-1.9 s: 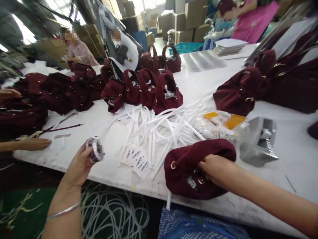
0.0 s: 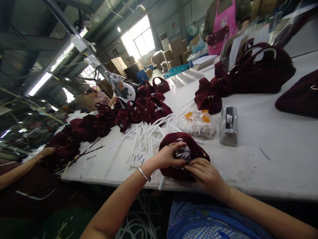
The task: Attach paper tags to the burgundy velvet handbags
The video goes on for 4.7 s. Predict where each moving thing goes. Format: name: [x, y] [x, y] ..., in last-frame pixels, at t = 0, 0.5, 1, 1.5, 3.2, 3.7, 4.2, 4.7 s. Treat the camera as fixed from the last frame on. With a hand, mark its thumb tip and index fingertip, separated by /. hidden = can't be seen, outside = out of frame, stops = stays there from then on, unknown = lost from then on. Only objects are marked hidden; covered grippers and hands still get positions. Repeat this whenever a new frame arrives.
burgundy velvet handbag: [184, 157] [184, 159] [181, 157] [179, 159] [178, 162] [174, 164] [175, 162] [177, 162]
plastic-wrapped coiled strap: [182, 153] [184, 159] [177, 153] [172, 159] [172, 163] [170, 164] [175, 160] [174, 163]
left hand: [185, 162]/[186, 144] [186, 166]/[191, 154] [172, 165]/[173, 160] [172, 172]/[165, 167] unknown
right hand: [191, 171]/[184, 167] [194, 171]/[189, 168] [185, 164]/[173, 160] [187, 162]/[175, 159] [184, 163]/[176, 162] [186, 170]/[174, 169] [184, 180]/[177, 170] [185, 178]/[185, 173]

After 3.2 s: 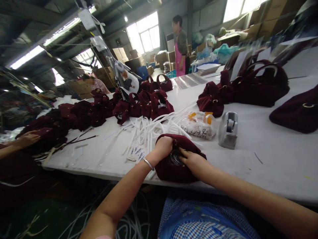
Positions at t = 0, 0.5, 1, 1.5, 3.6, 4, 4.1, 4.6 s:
burgundy velvet handbag: [180, 158] [176, 159] [179, 157] [180, 157] hidden [185, 160] [185, 163] [181, 159]
plastic-wrapped coiled strap: [175, 157] [174, 158] [182, 154] [180, 156] [180, 156] [180, 156] [183, 159] hidden
right hand: [186, 159]/[178, 157] [190, 165]/[178, 163] [186, 175]/[181, 165] [187, 173]/[188, 168] unknown

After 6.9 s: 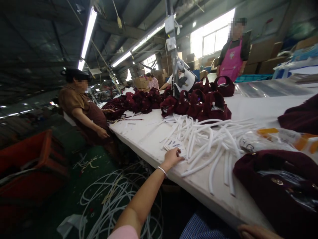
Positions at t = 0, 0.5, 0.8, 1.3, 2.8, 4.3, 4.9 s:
burgundy velvet handbag: [281, 189] [281, 189] [281, 189] [281, 189] outside [276, 187] [276, 187]
white paper tag: [181, 153] [181, 154] [176, 152] [200, 184] outside hidden hidden
left hand: [184, 159]/[180, 154] [184, 160]/[180, 152] [177, 150]/[176, 150] [204, 185]/[203, 182] [271, 182]/[265, 168] [218, 160]/[221, 156] [250, 183]/[251, 175]

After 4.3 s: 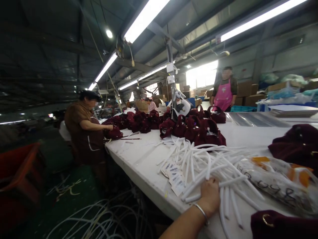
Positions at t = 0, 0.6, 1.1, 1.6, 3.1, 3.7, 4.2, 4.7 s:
burgundy velvet handbag: [283, 227] [283, 227] outside outside outside stops
left hand: [218, 190]/[221, 185] [252, 217]/[252, 208] [268, 220]/[268, 213] [267, 217]/[266, 209] outside outside outside/[284, 238] outside/[285, 236]

